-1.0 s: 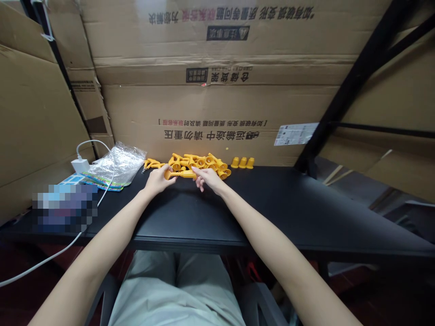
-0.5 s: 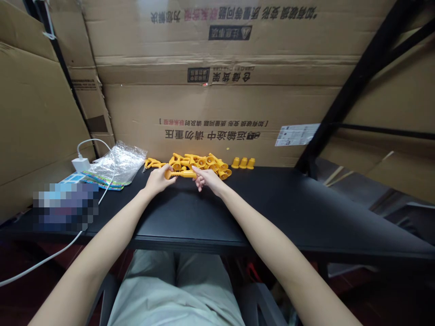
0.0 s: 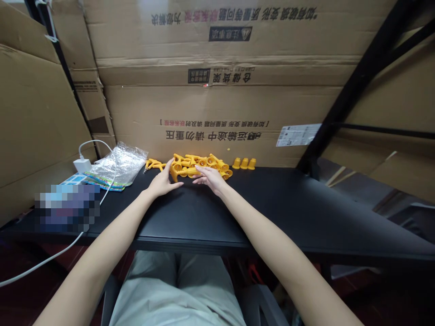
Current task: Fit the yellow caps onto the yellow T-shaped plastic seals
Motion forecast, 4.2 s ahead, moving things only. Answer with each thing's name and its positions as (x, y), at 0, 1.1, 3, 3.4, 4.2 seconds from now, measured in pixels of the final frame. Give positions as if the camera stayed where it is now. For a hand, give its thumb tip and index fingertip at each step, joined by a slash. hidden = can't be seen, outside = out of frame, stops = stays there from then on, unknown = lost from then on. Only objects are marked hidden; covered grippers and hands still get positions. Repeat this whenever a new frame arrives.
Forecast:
yellow T-shaped seal: (158, 167) (158, 167) (162, 168) (171, 181) (172, 182)
left hand: (181, 184)/(175, 162) (173, 181)/(176, 180) (167, 172)/(164, 171) (171, 184)/(170, 182) (172, 183)/(170, 181)
right hand: (194, 165)/(196, 170) (186, 172)/(184, 159) (215, 171)/(214, 163) (217, 169)/(215, 162) (235, 177)/(234, 170)

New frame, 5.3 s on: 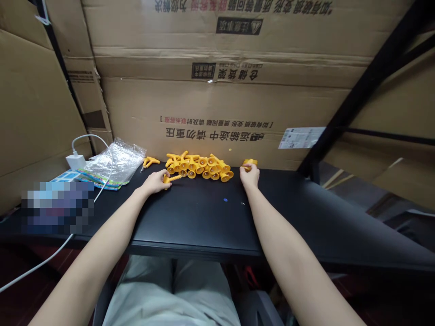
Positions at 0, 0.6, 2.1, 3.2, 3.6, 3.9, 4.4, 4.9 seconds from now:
yellow cap: (246, 166) (194, 174) stops
left hand: (171, 185)/(170, 179) (171, 180)/(171, 174) (174, 179)/(174, 173) stops
right hand: (244, 167)/(246, 164) (198, 178)/(195, 168) (200, 179)/(195, 168) (197, 170)/(198, 177) (196, 175)/(197, 170) (198, 166)/(203, 179) (195, 172)/(199, 178) (195, 174)/(197, 171)

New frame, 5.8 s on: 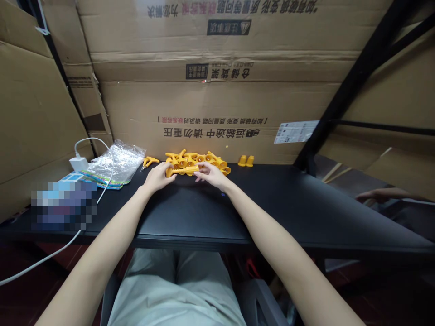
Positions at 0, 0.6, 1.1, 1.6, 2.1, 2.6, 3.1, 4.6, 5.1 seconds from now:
yellow T-shaped seal: (175, 171) (176, 172) (176, 172) (176, 171) (215, 144) (212, 155) stops
yellow cap: (192, 169) (192, 171) (192, 171) (192, 171) (227, 155) (220, 160) stops
yellow T-shaped seal: (152, 160) (152, 160) (152, 160) (152, 160) (152, 160) (152, 160) (152, 160) (157, 162) (167, 167)
left hand: (175, 175)/(173, 170) (176, 176)/(174, 170) (174, 176)/(174, 170) (173, 175)/(175, 169) (174, 174)/(175, 169) (174, 177)/(175, 175) (174, 176)/(174, 177) (155, 163)/(157, 162) (166, 173)/(166, 173)
right hand: (192, 173)/(194, 166) (193, 166)/(197, 177) (194, 165)/(196, 175) (195, 167)/(193, 171) (220, 155)/(224, 149) (214, 169)/(220, 153) (215, 171)/(221, 152) (231, 167)/(231, 170) (231, 166)/(231, 170)

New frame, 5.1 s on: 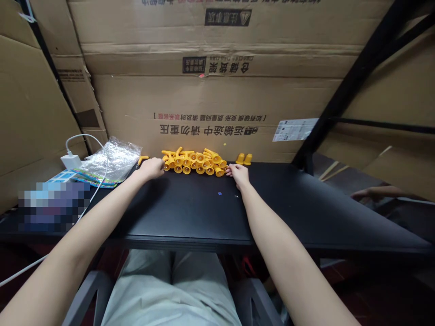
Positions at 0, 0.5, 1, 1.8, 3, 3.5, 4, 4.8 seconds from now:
yellow T-shaped seal: (162, 166) (163, 176) (159, 179) hidden hidden hidden hidden (155, 179)
yellow cap: (240, 158) (240, 158) (242, 158) (240, 156) (239, 162) (241, 168) (232, 170) (210, 175)
left hand: (162, 171)/(162, 171) (166, 175)/(167, 177) (164, 172)/(163, 175) (167, 176)/(168, 178) (168, 178)/(169, 180) (168, 178)/(169, 180) (167, 178)/(169, 180) (154, 181)/(153, 177)
right hand: (228, 165)/(228, 168) (230, 164)/(228, 168) (236, 156)/(232, 157) (238, 159)/(240, 147) (239, 165)/(239, 160) (237, 165)/(244, 164) unknown

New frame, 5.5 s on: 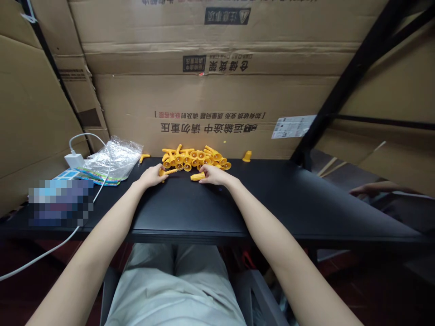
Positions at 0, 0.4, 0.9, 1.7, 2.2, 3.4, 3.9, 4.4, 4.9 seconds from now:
yellow cap: (198, 177) (193, 171) (196, 169) (190, 170) (190, 170) (187, 168) stops
right hand: (199, 182)/(199, 174) (193, 176)/(196, 169) (196, 175)/(198, 167) (189, 164)/(193, 169) (190, 170)/(193, 171) (188, 166)/(193, 173) (189, 170)/(189, 162) (190, 170)/(190, 164) (190, 169)/(189, 165)

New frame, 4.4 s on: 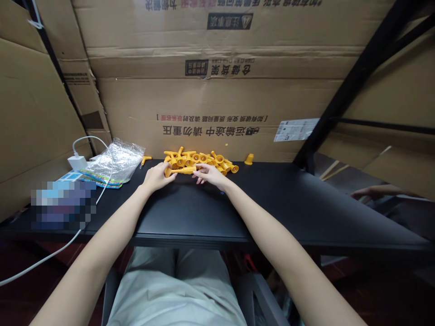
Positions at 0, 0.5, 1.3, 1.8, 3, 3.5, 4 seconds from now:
yellow T-shaped seal: (174, 171) (174, 171) (184, 152) (193, 153) hidden hidden hidden
yellow cap: (190, 169) (189, 170) (199, 154) (202, 150) stops
left hand: (175, 175)/(171, 169) (175, 175)/(171, 169) (178, 177)/(173, 158) (172, 177)/(174, 177) (179, 179)/(180, 181) (182, 181)/(184, 183) (178, 180)/(180, 181)
right hand: (192, 173)/(192, 167) (192, 172)/(191, 168) (199, 156)/(204, 150) (204, 153)/(198, 143) (243, 163)/(243, 159) (244, 163)/(242, 161) (246, 173)/(243, 168)

